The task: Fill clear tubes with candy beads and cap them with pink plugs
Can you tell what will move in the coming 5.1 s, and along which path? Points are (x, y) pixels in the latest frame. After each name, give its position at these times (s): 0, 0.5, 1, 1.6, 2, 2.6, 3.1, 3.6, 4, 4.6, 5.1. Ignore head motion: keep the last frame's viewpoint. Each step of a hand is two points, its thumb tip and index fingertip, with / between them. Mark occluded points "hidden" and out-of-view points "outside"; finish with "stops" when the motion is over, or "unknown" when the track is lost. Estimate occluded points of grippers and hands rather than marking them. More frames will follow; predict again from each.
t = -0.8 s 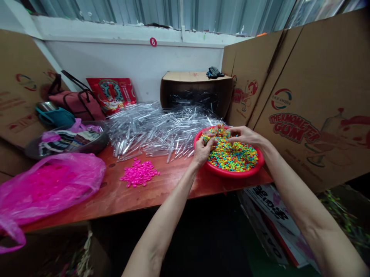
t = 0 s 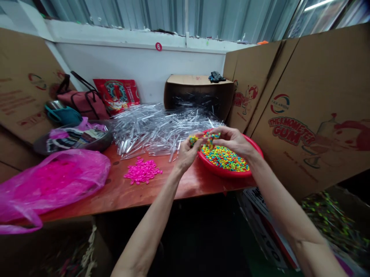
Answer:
large bundle of candy-filled tubes: (194, 140) (173, 173) (177, 167) (175, 167) (175, 168) (168, 167) (172, 170) stops
few candy-filled tubes: hidden hidden hidden hidden (209, 147) (191, 160) (178, 165) hidden hidden hidden hidden
small bunch of candy-filled tubes: hidden hidden hidden hidden hidden hidden hidden (212, 138) (213, 138) (211, 137) (222, 125)
left hand: (203, 138)/(203, 135) (179, 175)/(180, 168) (183, 168)/(182, 165) (182, 167)/(181, 167) (182, 168)/(181, 164) (177, 166)/(178, 164) (182, 172)/(179, 167) stops
right hand: (213, 143)/(210, 135) (178, 171)/(177, 165) (196, 157)/(189, 151) (203, 144)/(202, 142) (208, 149)/(210, 149) (190, 159)/(193, 160) (176, 168)/(175, 166) (212, 141)/(215, 139) (206, 143)/(212, 138) (206, 141)/(211, 142) (219, 121)/(221, 127)

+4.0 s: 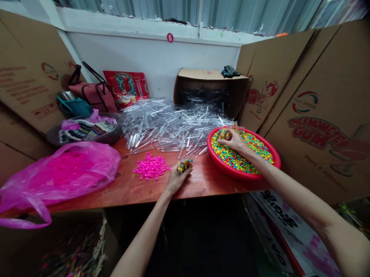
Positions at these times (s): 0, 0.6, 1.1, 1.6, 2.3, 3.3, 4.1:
small bunch of candy-filled tubes: (225, 135) (224, 135) (237, 123) (248, 134) (255, 139) (286, 163) (261, 144)
right hand: (218, 141)/(224, 136) (219, 139)/(224, 140) (234, 118)/(235, 125) (251, 136)/(246, 137) (251, 139)/(250, 141) (283, 167)/(275, 160) (258, 145)/(254, 143)

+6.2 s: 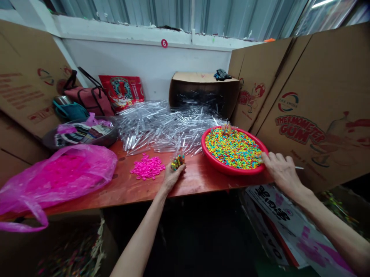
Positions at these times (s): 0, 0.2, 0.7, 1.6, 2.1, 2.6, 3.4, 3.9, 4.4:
large bundle of candy-filled tubes: (177, 162) (178, 162) (177, 162) (172, 163) (175, 165) (162, 171) (136, 178) (149, 176) (148, 175)
small bunch of candy-filled tubes: (272, 161) (273, 162) (253, 142) (187, 154) hidden hidden hidden hidden hidden
left hand: (185, 165)/(183, 165) (185, 165)/(183, 166) (186, 165)/(183, 166) (182, 164)/(181, 160) (184, 167)/(181, 163) (171, 172)/(167, 169) (147, 177)/(145, 174) (158, 176)/(156, 174) (157, 176)/(155, 174)
right hand: (271, 160)/(266, 156) (271, 163)/(266, 158) (248, 144)/(247, 140) (184, 155)/(181, 154) (185, 157)/(177, 157) (176, 158)/(163, 158) (149, 174)/(144, 174) (170, 168)/(171, 171) (172, 171)/(175, 173)

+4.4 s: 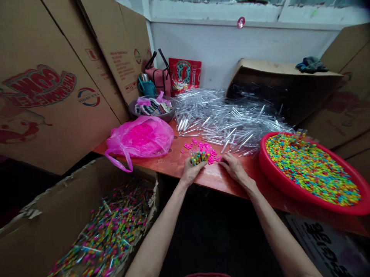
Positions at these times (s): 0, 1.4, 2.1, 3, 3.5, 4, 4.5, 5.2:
candy-filled clear tube: hidden hidden (215, 160) (218, 166) (216, 166) hidden hidden (230, 160)
right hand: (220, 162)/(221, 165) (208, 150)/(207, 148) (226, 152)/(225, 155) (208, 142)/(206, 144) (208, 149)/(207, 146) (205, 151)/(204, 150) (226, 152)/(224, 153) (206, 146)/(202, 146)

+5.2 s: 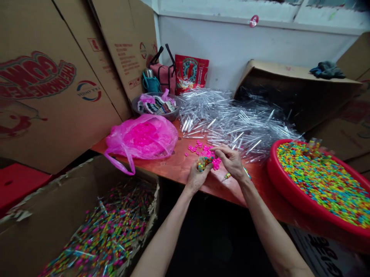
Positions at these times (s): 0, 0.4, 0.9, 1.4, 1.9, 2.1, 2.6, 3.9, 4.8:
right hand: (215, 151)/(209, 150) (210, 155)/(209, 153) (235, 154)/(231, 155) (218, 152)/(217, 151) (216, 150)/(213, 148) (215, 149)/(213, 148) (210, 156)/(211, 152) (212, 150)/(207, 149) (210, 155)/(210, 149)

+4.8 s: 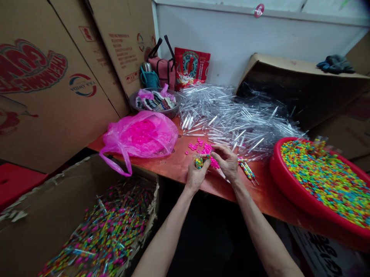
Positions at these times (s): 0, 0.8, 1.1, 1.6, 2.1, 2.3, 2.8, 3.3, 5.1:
candy-filled clear tube: hidden hidden hidden hidden hidden hidden (220, 166) (230, 174) (229, 177)
right hand: (212, 153)/(212, 148) (219, 166)/(219, 168) (217, 153)/(216, 151) (214, 147)/(214, 151) (214, 153)/(211, 150) (212, 153)/(210, 149) (225, 151)/(222, 150) (224, 156)/(222, 158) (211, 148)/(209, 150)

